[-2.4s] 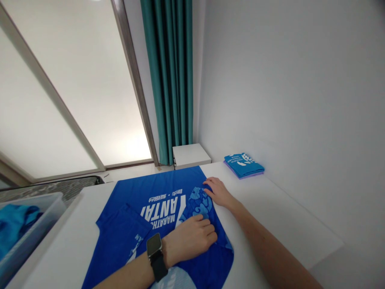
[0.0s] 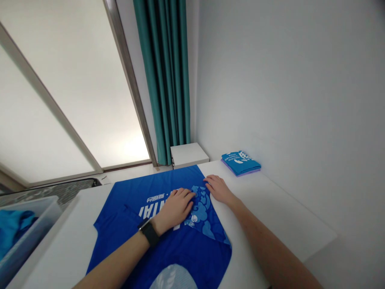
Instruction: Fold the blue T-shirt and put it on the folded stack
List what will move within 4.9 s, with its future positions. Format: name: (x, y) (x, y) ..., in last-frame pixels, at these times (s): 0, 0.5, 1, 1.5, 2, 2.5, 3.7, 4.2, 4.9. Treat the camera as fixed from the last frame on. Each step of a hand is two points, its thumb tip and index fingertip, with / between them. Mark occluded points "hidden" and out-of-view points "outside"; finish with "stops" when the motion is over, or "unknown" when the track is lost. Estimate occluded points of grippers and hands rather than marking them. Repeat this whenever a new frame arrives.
blue marathon T-shirt: (161, 225) (159, 225) (160, 225) (161, 226) (162, 226) (162, 226) (160, 230) (159, 232) (158, 235)
left hand: (192, 202)/(197, 195) (201, 185)/(200, 186) (201, 187)/(199, 186) (201, 187)/(201, 183) (211, 206)/(209, 191) (212, 208)/(210, 192) (217, 220)/(213, 200) (218, 221)/(213, 200) (221, 247)/(225, 228)
right hand: (207, 184)/(203, 181) (208, 188)/(207, 187) (208, 186)/(208, 188) (209, 187)/(208, 186) (208, 186)/(210, 185) (209, 185)/(207, 182) (223, 238)/(212, 216) (227, 236)/(217, 220) (234, 239)/(231, 243)

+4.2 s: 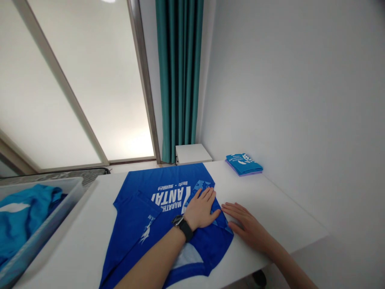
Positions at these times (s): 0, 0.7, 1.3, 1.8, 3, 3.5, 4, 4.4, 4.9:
blue marathon T-shirt: (168, 215) (168, 216) (168, 216) (168, 218) (170, 219) (170, 221) (163, 222) (161, 224) (160, 223)
left hand: (221, 210)/(217, 193) (223, 230)/(228, 216) (217, 223)/(215, 224) (194, 213)/(195, 210) (152, 197)/(157, 189) (150, 219)/(150, 199) unknown
right hand: (229, 224)/(220, 209) (234, 225)/(232, 229) (232, 235)/(231, 233) (234, 235)/(228, 237) (210, 204)/(201, 199) (193, 218)/(189, 200) (185, 221)/(182, 202) (192, 204)/(186, 191) (192, 214)/(187, 200)

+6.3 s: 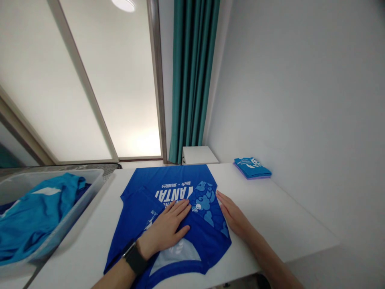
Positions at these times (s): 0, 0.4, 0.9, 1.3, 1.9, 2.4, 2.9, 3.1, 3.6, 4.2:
left hand: (188, 227)/(194, 206) (191, 234)/(201, 212) (211, 247)/(219, 224) (220, 240)/(223, 232) (219, 244)/(228, 234) (225, 254)/(233, 241) (225, 257)/(232, 239) (226, 258)/(232, 240) (225, 259)/(230, 239) (190, 229)/(199, 213)
right hand: (221, 204)/(215, 193) (222, 221)/(216, 203) (222, 227)/(215, 209) (224, 230)/(216, 212) (229, 233)/(225, 237) (235, 235)/(224, 231) (241, 240)/(225, 237) (235, 236)/(227, 236) (231, 237)/(228, 237) (214, 220)/(206, 214)

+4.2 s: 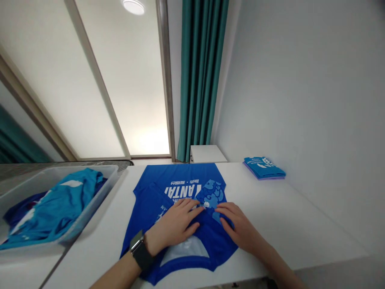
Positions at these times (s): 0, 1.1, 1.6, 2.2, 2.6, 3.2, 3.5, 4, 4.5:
left hand: (198, 225)/(207, 211) (164, 206)/(166, 190) (165, 207)/(166, 191) (163, 215)/(165, 197) (161, 222)/(164, 202) (164, 194)/(164, 181) (151, 173)/(153, 171) (146, 165)/(146, 166) (149, 164)/(149, 167)
right hand: (222, 218)/(214, 212) (201, 198)/(206, 185) unknown

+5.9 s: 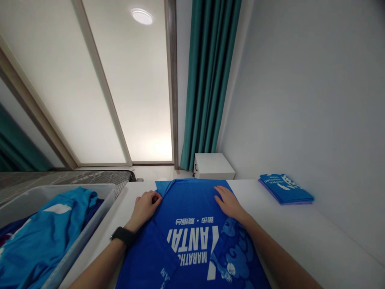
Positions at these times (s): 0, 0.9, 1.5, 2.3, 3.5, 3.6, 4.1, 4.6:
left hand: (160, 198)/(161, 201) (161, 197)/(161, 200) (161, 197)/(161, 200) (161, 197)/(161, 201) (172, 210)/(173, 214) (172, 209)/(173, 214) (150, 191)/(152, 192) (160, 183)/(157, 185)
right hand: (216, 196)/(214, 188) (225, 178)/(225, 180) (226, 179)/(226, 180) (225, 181)/(223, 182) (219, 207)/(216, 209) (218, 206)/(216, 209) (217, 206)/(214, 205) (217, 206)/(213, 205)

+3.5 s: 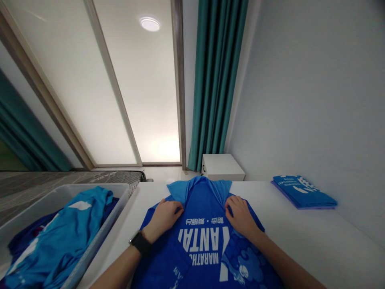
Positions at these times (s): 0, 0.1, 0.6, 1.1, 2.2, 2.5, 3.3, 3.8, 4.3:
blue marathon T-shirt: (203, 238) (204, 238) (202, 238) (202, 235) (202, 236) (202, 236) (202, 235) (203, 232) (201, 230)
left hand: (182, 210)/(183, 213) (182, 209)/(183, 214) (161, 191)/(162, 191) (169, 183)/(166, 185) (170, 188)/(167, 189) (170, 185)/(168, 186) (176, 191)/(176, 191) stops
right hand: (229, 208)/(226, 210) (228, 208)/(226, 210) (227, 207)/(224, 206) (227, 207)/(223, 206) (227, 207)/(224, 207) (227, 207)/(223, 207) (227, 207)/(223, 206) (230, 193)/(227, 191) (228, 181)/(230, 182)

